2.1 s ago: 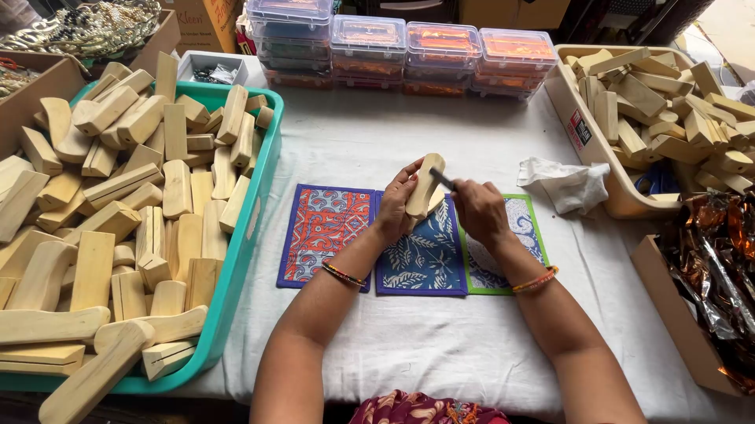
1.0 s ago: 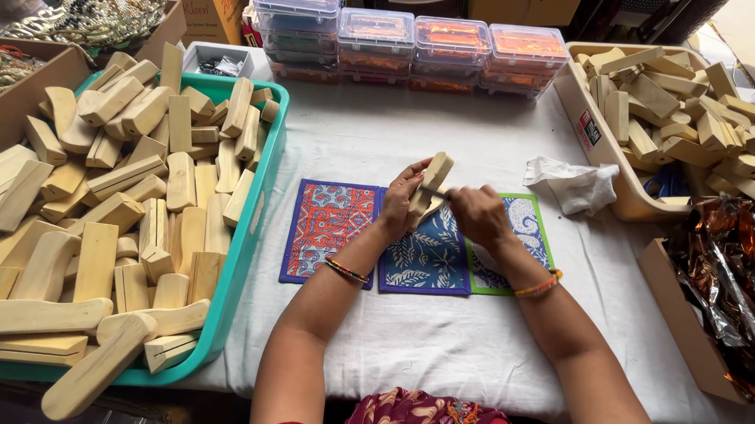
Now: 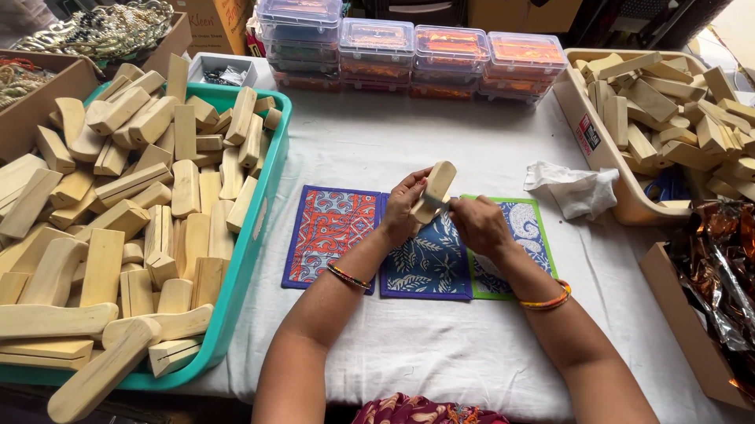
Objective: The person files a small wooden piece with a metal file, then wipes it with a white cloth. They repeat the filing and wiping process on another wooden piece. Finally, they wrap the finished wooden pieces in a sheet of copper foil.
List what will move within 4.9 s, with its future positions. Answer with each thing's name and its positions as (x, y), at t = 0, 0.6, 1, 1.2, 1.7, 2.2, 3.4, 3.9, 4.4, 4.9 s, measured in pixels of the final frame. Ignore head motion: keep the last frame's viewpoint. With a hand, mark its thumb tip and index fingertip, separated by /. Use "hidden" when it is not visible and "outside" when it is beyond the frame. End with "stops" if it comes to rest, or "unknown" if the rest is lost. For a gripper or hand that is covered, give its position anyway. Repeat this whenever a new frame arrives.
curved pale wooden piece: (433, 192) (432, 193) (450, 218) (442, 235) stops
curved pale wooden piece: (440, 205) (440, 205) (440, 205) (441, 205) (425, 186) (431, 188) stops
flat metal file: (439, 203) (456, 173) (500, 157) (477, 165) (428, 209) (427, 210) (425, 209) (431, 197) (439, 189) (437, 196)
left hand: (422, 180)/(435, 169) (421, 181)/(433, 170) (454, 216)/(453, 203) (446, 215)/(438, 191) (411, 177)/(428, 165) (420, 180)/(433, 166) (421, 181)/(432, 168) (415, 179)/(425, 166) (419, 181)/(430, 169) (418, 183)/(429, 172)
right hand: (449, 211)/(455, 211) (465, 187)/(468, 191) (504, 172)/(499, 175) (484, 179)/(486, 178) (439, 215)/(448, 208) (438, 216)/(446, 208) (439, 210)/(447, 209) (442, 204)/(452, 204) (452, 199)/(458, 199) (445, 206)/(455, 202)

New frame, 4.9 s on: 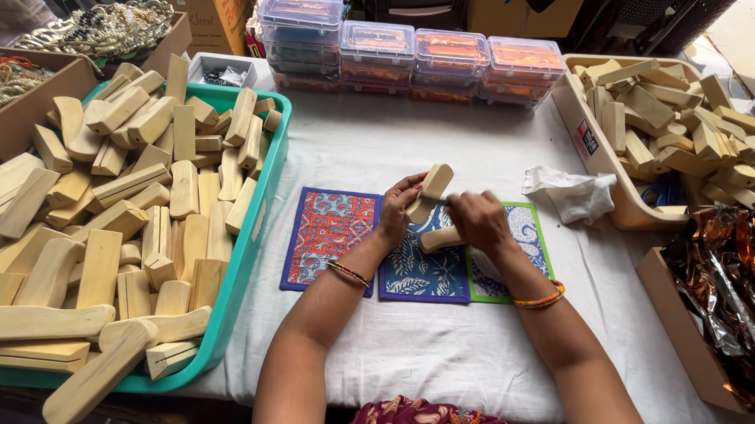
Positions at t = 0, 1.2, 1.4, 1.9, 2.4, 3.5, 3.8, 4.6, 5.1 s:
flat metal file: (436, 199) (433, 201) (477, 162) (440, 193) (443, 189) (449, 188) (427, 210) (443, 193) (430, 206)
right hand: (444, 208)/(455, 205) (440, 211)/(453, 211) (480, 176)/(482, 181) (445, 202)/(456, 206) (448, 199)/(456, 200) (453, 196)/(461, 197) (436, 216)/(448, 215) (448, 205)/(454, 202) (440, 215)/(447, 213)

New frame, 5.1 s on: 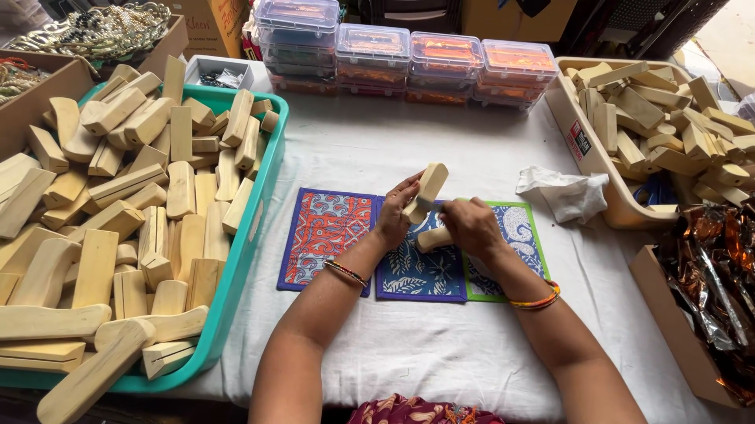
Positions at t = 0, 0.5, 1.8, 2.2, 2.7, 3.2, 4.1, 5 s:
flat metal file: (429, 205) (429, 209) (431, 210) (462, 174) (458, 184) (453, 194) (448, 177) (439, 190)
left hand: (416, 182)/(429, 170) (420, 185)/(430, 173) (420, 185)/(429, 169) (424, 191)/(433, 180) (425, 191)/(437, 184) (424, 192)/(436, 186) (389, 170)/(423, 164) (399, 172)/(422, 165)
right hand: (440, 214)/(447, 212) (436, 217)/(443, 213) (439, 218)/(450, 214) (468, 189)/(469, 193) (470, 195)/(462, 194) (462, 203)/(462, 202) (454, 187)/(463, 191) (439, 206)/(446, 195)

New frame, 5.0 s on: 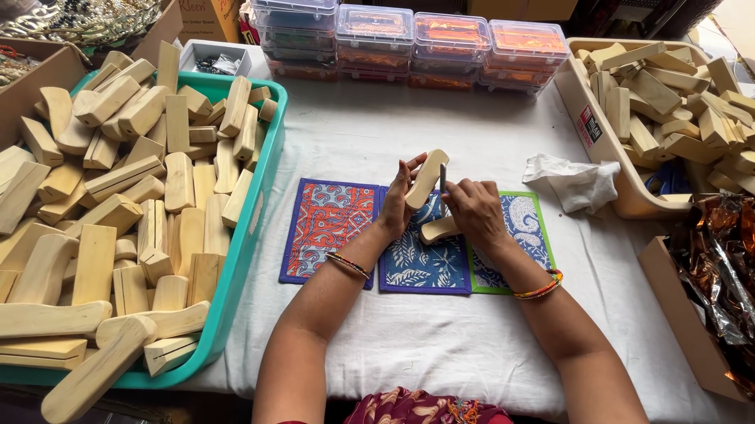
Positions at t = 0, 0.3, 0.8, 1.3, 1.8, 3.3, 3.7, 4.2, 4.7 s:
flat metal file: (442, 180) (440, 184) (449, 170) (443, 174) (450, 181) (427, 199) (441, 179) (460, 160) (442, 178)
right hand: (442, 197)/(449, 186) (436, 202)/(439, 195) (455, 182)/(462, 180) (444, 188)/(453, 190) (452, 193)/(456, 184) (433, 211)/(442, 200) (441, 195)/(449, 193) (464, 173)/(468, 178) (446, 191)/(451, 189)

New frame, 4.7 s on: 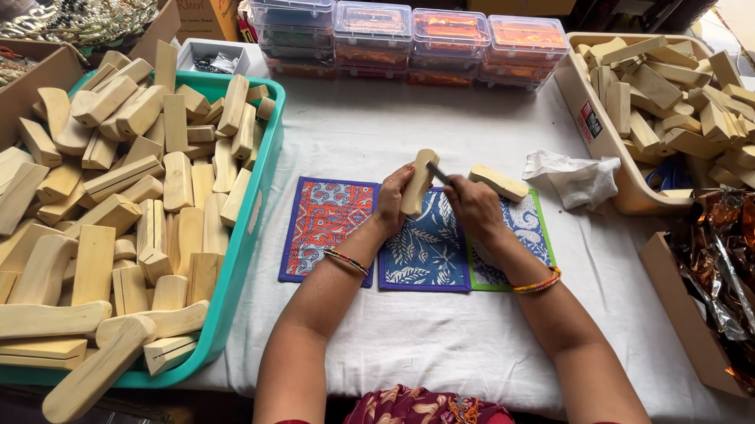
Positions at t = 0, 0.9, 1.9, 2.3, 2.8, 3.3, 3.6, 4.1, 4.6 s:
curved pale wooden piece: (498, 181) (490, 178) (465, 173) (448, 200) (449, 208) (449, 195) (448, 192) (433, 195) (457, 161)
curved pale wooden piece: (419, 183) (419, 191) (447, 212) (452, 222) (449, 219) (451, 203) (450, 200) (427, 204) (458, 167)
flat metal file: (440, 174) (509, 146) (504, 156) (510, 157) stops
crumpled white cloth: (573, 179) (573, 179) (573, 179) (573, 179) (573, 179) (573, 179) (564, 168) (457, 157) (467, 176)
left hand: (409, 169)/(423, 161) (415, 169)/(427, 163) (447, 206)/(439, 175) (454, 230)/(451, 181) (438, 233)/(444, 202) (445, 218)/(437, 191) (446, 213)/(437, 183) (422, 174)/(442, 170) (423, 181)/(441, 183)
right hand: (444, 188)/(449, 186) (510, 158)/(519, 159) (461, 175)/(478, 147) (459, 190)/(472, 201) (456, 234)/(454, 203) (470, 210)/(480, 177) (572, 184)/(568, 175) (442, 196)/(438, 177) (429, 210)/(434, 199)

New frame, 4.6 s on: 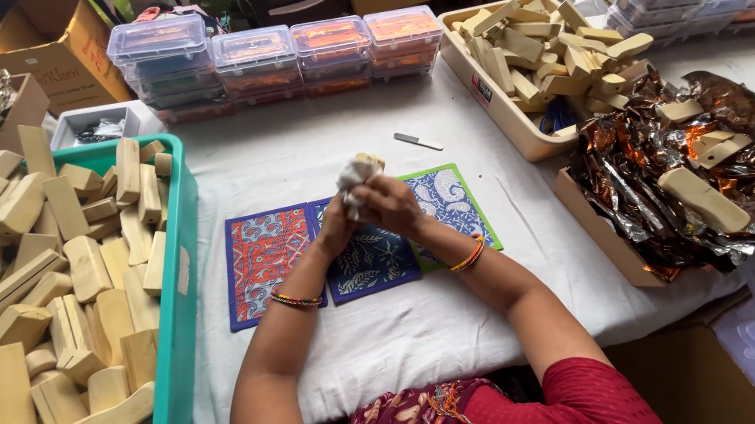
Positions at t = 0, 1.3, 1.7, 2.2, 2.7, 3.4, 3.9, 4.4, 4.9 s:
curved pale wooden piece: (367, 163) (363, 202) (361, 196) (360, 189) hidden hidden (370, 212) (368, 220) (378, 204)
curved pale wooden piece: (374, 166) (367, 210) (368, 202) (368, 191) hidden hidden (377, 217) (374, 226) (387, 210)
crumpled white cloth: (355, 183) (370, 176) (354, 184) (385, 150) (362, 197) (353, 219) (380, 193) (364, 215) (406, 172)
left hand: (345, 189)/(363, 186) (381, 214)/(330, 162) (364, 208)/(336, 164) (356, 187)/(358, 164) (364, 192)/(374, 177) (358, 193)/(367, 176) (365, 198)/(376, 180) (367, 199)/(377, 178) (372, 202)/(383, 182)
right hand: (353, 218)/(352, 206) (362, 198)/(372, 195) (359, 198)/(371, 199) (370, 190)/(375, 182) (356, 209)/(361, 201) (350, 216)/(350, 185) (382, 169)/(377, 168) (367, 194)/(355, 169) (424, 147)/(409, 154)

